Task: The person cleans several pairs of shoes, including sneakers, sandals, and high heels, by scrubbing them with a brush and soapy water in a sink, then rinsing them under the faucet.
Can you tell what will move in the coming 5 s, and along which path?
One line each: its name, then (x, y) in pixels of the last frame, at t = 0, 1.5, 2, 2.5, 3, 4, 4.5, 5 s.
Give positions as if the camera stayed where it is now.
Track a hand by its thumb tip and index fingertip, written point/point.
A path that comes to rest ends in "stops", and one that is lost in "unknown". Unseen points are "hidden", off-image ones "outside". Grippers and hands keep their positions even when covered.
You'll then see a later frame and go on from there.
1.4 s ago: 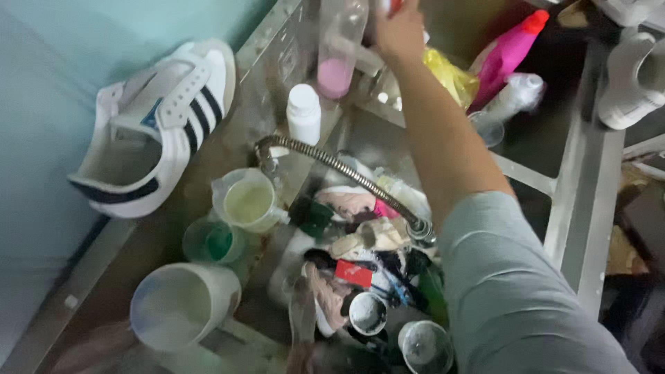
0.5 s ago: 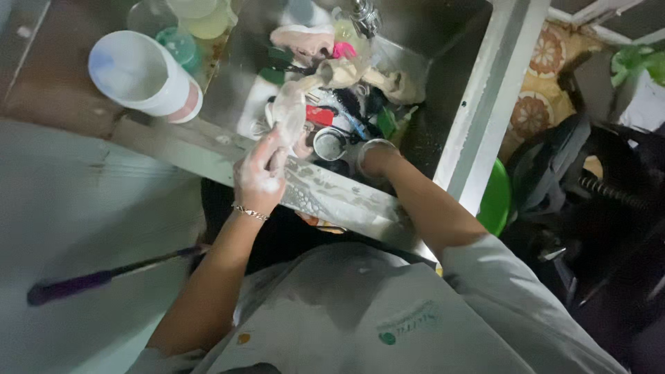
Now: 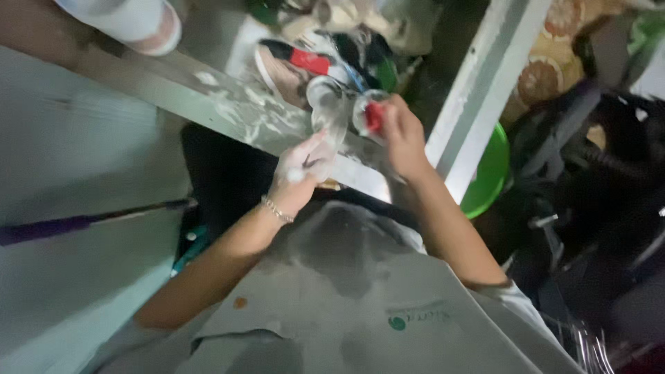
red scrub brush: (372, 116) (347, 145) (341, 149) (364, 128) (369, 125) (340, 154) (380, 114) (388, 113)
pale pink insole: (327, 125) (335, 151) (331, 157) (349, 145) (353, 139) (330, 163) (358, 147) (346, 123)
left hand: (329, 160)/(328, 131) (357, 164)/(354, 142) (351, 165)/(345, 129) (355, 163)/(348, 128) (355, 167)/(350, 125) (356, 161)/(354, 123) (356, 165)/(358, 125) (352, 137)/(325, 104)
right hand: (385, 106)/(377, 115) (353, 112)/(356, 126) (345, 122)/(352, 133) (354, 108)/(362, 124) (364, 105)/(373, 118) (353, 117)/(350, 132) (399, 85)/(398, 104) (350, 137)/(367, 110)

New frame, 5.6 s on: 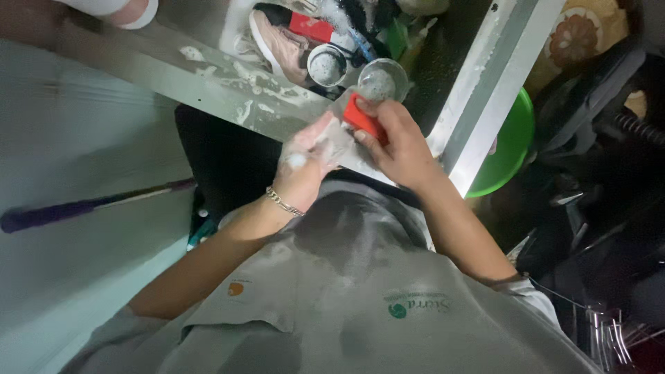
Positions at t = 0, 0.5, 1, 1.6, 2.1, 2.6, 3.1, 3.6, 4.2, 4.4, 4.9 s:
red scrub brush: (364, 117) (354, 138) (359, 138) (357, 139) (351, 143) (356, 133) (370, 117) (382, 110) (376, 115) (347, 125) (337, 129)
pale pink insole: (339, 130) (362, 108) (362, 110) (362, 114) (363, 118) (344, 145) (346, 143) (348, 141) (337, 130) stops
left hand: (333, 144)/(333, 116) (355, 141)/(344, 108) (355, 129)/(348, 99) (344, 141)/(343, 115) (351, 146)/(346, 116) (343, 158)/(342, 122) (337, 161)/(344, 123) (343, 162)/(355, 127) (331, 145)/(328, 140) (341, 142)/(343, 128) (338, 147)/(339, 136)
right hand: (359, 129)/(367, 105) (351, 148)/(357, 132) (353, 149)/(357, 132) (351, 147)/(356, 130) (350, 146)/(352, 132) (352, 137)/(357, 123) (355, 131)/(359, 118) (366, 123)/(374, 110) (367, 127)/(373, 113) (347, 133)/(351, 122) (338, 137)/(344, 125)

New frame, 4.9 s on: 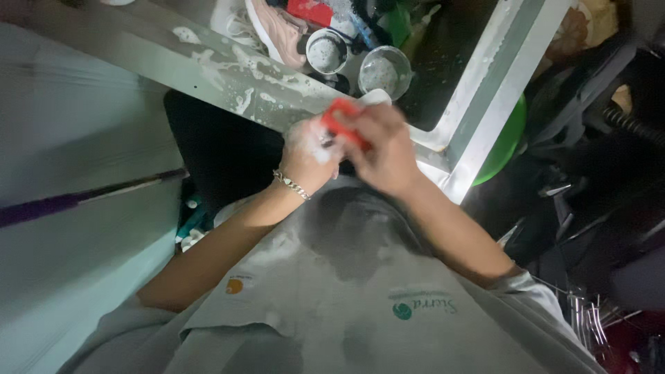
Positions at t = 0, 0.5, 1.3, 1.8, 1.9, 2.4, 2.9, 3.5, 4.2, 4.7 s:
red scrub brush: (344, 123) (374, 108) (441, 88) (472, 88) (475, 88) (477, 80) (475, 78) (474, 75) (451, 51) (425, 9)
pale pink insole: (343, 118) (342, 128) (354, 120) outside outside outside outside outside (271, 20) (261, 54)
left hand: (342, 140)/(342, 129) (347, 137)/(351, 131) (347, 143)/(339, 111) outside outside outside outside outside/(340, 14) outside (265, 50)/(252, 41)
right hand: (345, 131)/(351, 118) (356, 124)/(362, 115) (429, 99)/(439, 90) (462, 98)/(475, 74) (464, 97)/(477, 74) (465, 93)/(477, 71) (464, 87)/(478, 64) (457, 82)/(475, 56) (442, 61)/(460, 32) (351, 36)/(363, 21)

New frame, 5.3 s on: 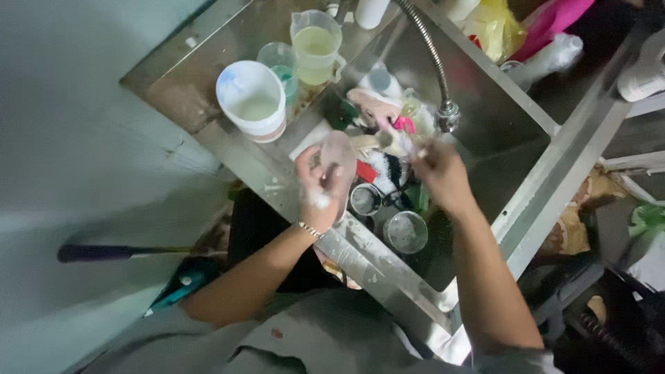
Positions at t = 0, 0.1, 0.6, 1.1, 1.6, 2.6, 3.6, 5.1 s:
pale pink insole: (336, 166) (340, 164) (317, 156) (318, 156) (319, 161) hidden (319, 161) (318, 163)
pink and blue toothbrush: (403, 139) (387, 104) (340, 44) (352, 91) (351, 157) (267, 94) (352, 151) (350, 175)
left hand: (340, 168)/(316, 147) (344, 175)/(317, 145) (315, 174)/(309, 145) (318, 176)/(314, 143) (319, 172)/(308, 142) (314, 186)/(309, 147) (313, 187)/(314, 143) (305, 186)/(318, 145)
right hand: (416, 160)/(419, 150) (406, 127)/(408, 116) (355, 47)/(359, 42) (368, 102)/(374, 115) (363, 162)/(365, 163) (286, 93)/(300, 89) (360, 157)/(361, 160) (355, 188)/(355, 190)

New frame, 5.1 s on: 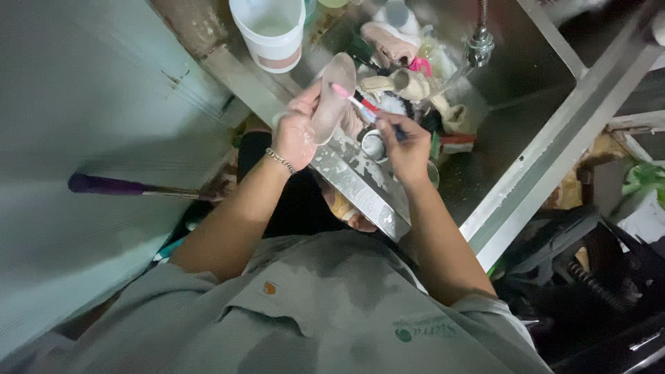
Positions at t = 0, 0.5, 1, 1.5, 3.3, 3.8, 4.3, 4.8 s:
pale pink insole: (332, 98) (336, 95) (348, 89) (356, 91) (308, 87) stops
pink and blue toothbrush: (368, 110) (374, 120) (371, 132) (372, 124) (503, 100) (524, 101) (528, 102) (532, 101)
left hand: (321, 121)/(334, 77) (322, 121)/(336, 77) (342, 107)/(358, 70) (337, 116)/(363, 78) (430, 64)/(428, 69) (420, 77)/(420, 64) (452, 54)/(435, 82) (413, 92)/(399, 81)
right hand: (372, 124)/(373, 127) (380, 132)/(380, 134) (385, 135)/(383, 134) (388, 128)/(387, 127) (495, 124)/(495, 117) (514, 124)/(515, 115) (517, 125)/(518, 118) (521, 125)/(519, 117)

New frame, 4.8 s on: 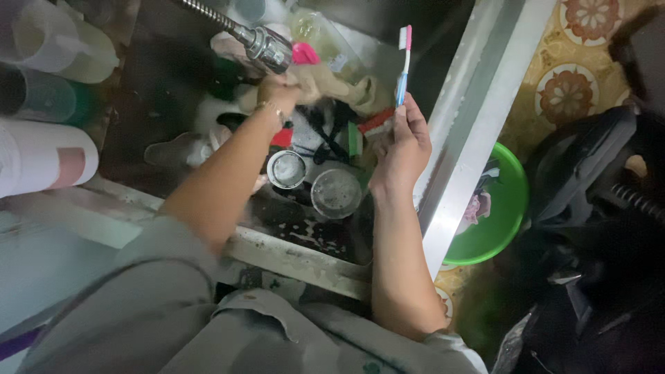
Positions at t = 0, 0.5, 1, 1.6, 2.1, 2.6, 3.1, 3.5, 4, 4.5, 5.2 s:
pink and blue toothbrush: (403, 71) (421, 66) (430, 68) (436, 82) (388, 82) (314, 101) (298, 103) (304, 101) (298, 127) (24, 78) (103, 93)
beige high-heeled sandal: (291, 88) (328, 67) (324, 84) (353, 102) (320, 131) (222, 192) (217, 189) (214, 192) (195, 194) (181, 194) (184, 205)
left hand: (311, 90)/(295, 82) (337, 91)/(327, 74) (332, 111)/(320, 101) (345, 138)/(347, 132) (310, 177)/(310, 150) (261, 227)/(212, 199) (252, 224)/(209, 201) (248, 221)/(206, 202) (247, 217)/(206, 196) (244, 225)/(223, 198) (240, 232)/(217, 210)
right hand: (401, 109)/(400, 95) (414, 105)/(416, 88) (417, 100)/(420, 85) (380, 94)/(389, 106) (335, 111)/(353, 116) (322, 117)/(319, 141) (307, 115)/(298, 134) (312, 113)/(296, 129) (314, 136)/(313, 141) (66, 83)/(70, 76) (142, 105)/(130, 101)

